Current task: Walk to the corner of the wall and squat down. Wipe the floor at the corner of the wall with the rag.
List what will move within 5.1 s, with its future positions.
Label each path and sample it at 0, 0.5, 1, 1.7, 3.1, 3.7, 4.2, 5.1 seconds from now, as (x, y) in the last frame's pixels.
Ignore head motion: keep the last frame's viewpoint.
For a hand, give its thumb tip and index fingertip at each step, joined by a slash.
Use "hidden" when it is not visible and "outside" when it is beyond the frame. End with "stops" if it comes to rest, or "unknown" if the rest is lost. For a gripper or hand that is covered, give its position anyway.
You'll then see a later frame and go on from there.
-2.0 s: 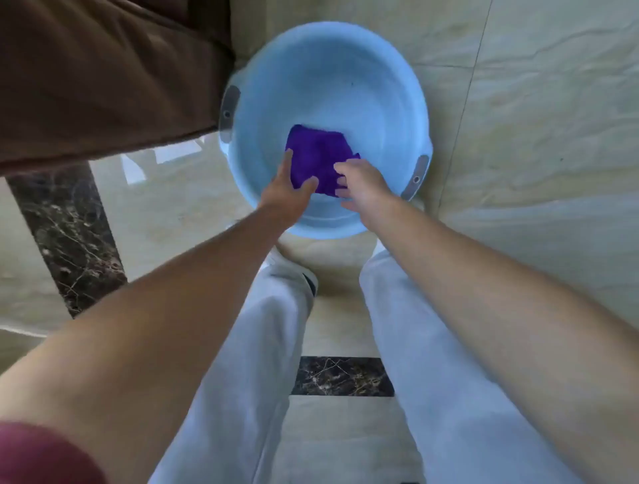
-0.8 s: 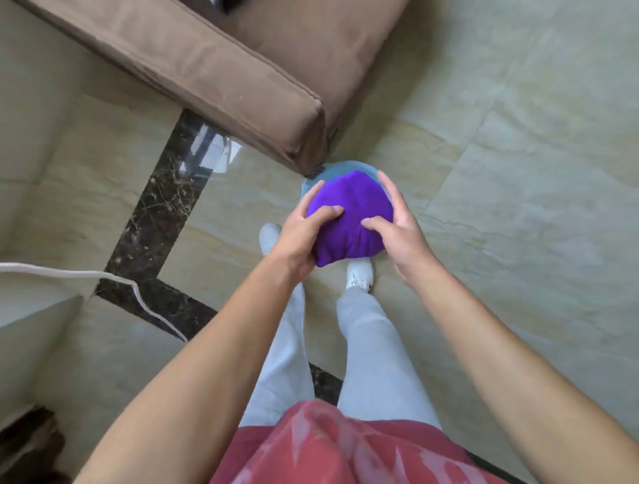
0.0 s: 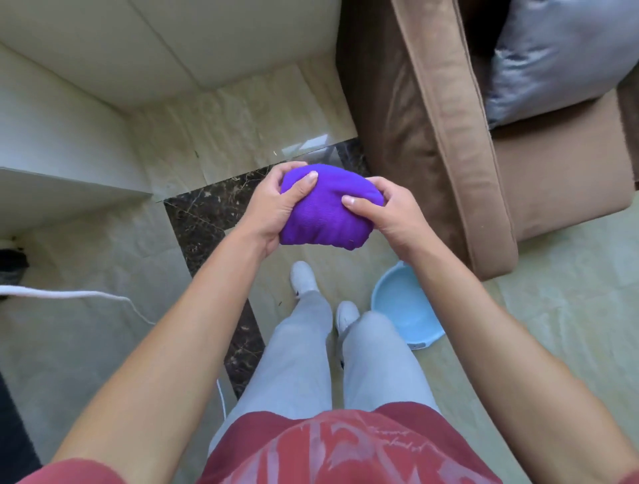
purple rag: (329, 207) (294, 72) (287, 57) (297, 82) (281, 81) (286, 76) (210, 98) (139, 122)
left hand: (316, 176)/(309, 170) (274, 58)/(265, 54) (275, 57)/(266, 51) (290, 82)/(281, 79) (254, 148)/(239, 120) (255, 145)/(239, 121) (210, 168)/(183, 164) (199, 186)/(174, 184)
right hand: (346, 203)/(350, 192) (307, 51)/(310, 54) (292, 43)/(299, 41) (304, 72)/(308, 67) (274, 94)/(269, 80) (279, 85)/(288, 71) (203, 111)/(206, 92) (141, 131)/(136, 120)

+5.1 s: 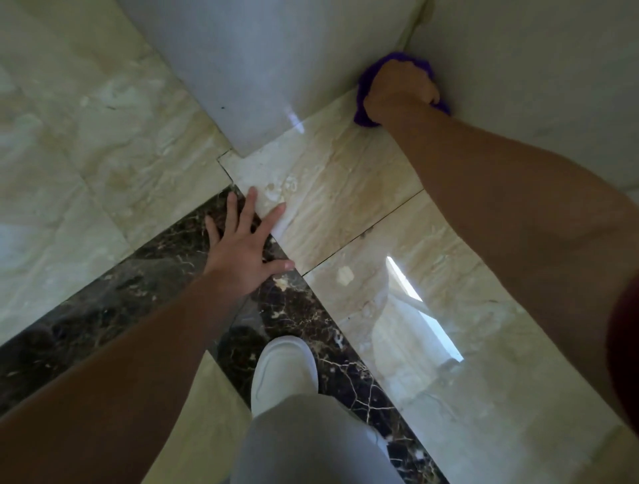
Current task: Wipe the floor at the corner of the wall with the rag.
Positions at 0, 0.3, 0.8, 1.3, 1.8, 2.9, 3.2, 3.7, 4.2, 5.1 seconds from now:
purple rag: (397, 88) (384, 97) (350, 118) (232, 186) (227, 185) (155, 105) (180, 137) (142, 79) (110, 29) outside
left hand: (294, 261)/(280, 201) (290, 258)/(281, 202) (203, 287)/(167, 227) (208, 283)/(165, 226) (203, 286)/(167, 227) (144, 284)/(89, 230) (78, 203)/(37, 170) (67, 171)/(21, 145) (3, 108)/outside (11, 118)/outside
right hand: (379, 98)/(399, 80) (373, 120)/(384, 102) (340, 151)/(347, 106) (215, 216)/(221, 174) (219, 205)/(240, 173) (156, 132)/(130, 89) (176, 160)/(160, 124) (144, 121)/(121, 72) (107, 69)/(86, 19) outside

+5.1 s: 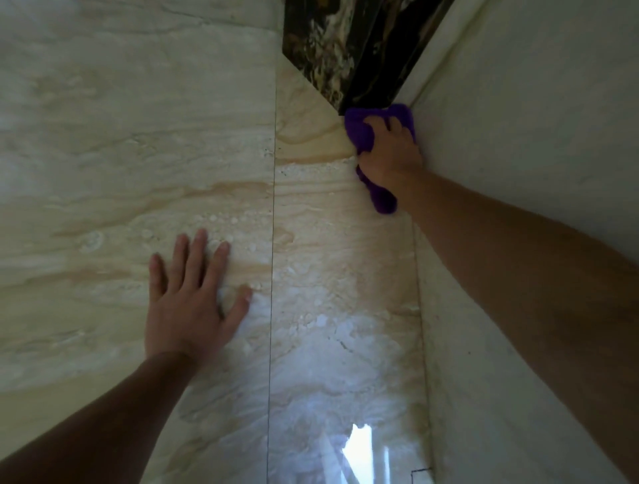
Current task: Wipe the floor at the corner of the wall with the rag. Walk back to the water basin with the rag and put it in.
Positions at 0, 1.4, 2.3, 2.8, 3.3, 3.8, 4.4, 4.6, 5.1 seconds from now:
purple rag: (379, 142) (286, 93) (389, 238) (397, 474) outside hidden hidden hidden hidden
left hand: (242, 290)/(219, 242) (241, 290)/(218, 242) (245, 290)/(222, 245) (246, 457)/(221, 382) outside unknown
right hand: (365, 155)/(371, 120) (281, 123)/(274, 90) (377, 244)/(391, 220) (419, 451)/(406, 451) outside unknown

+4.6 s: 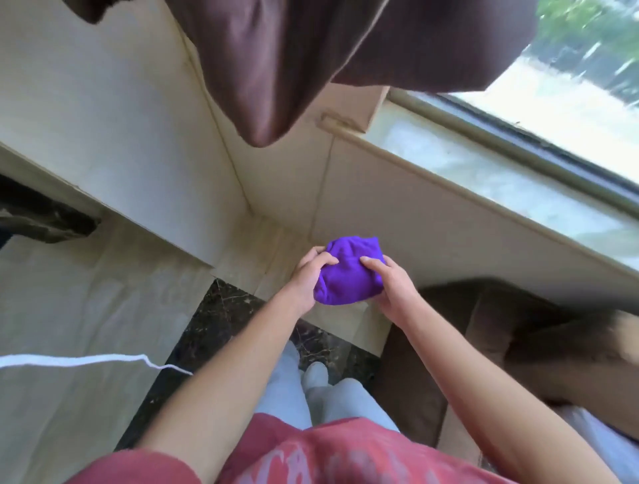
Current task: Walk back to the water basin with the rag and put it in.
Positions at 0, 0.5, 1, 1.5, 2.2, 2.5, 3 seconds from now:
purple rag: (349, 270) (450, 354) outside outside outside outside outside
left hand: (337, 262)/(335, 256) (456, 344)/(456, 333) outside outside outside outside outside
right hand: (358, 260)/(359, 257) (470, 358)/(462, 339) outside outside outside outside outside

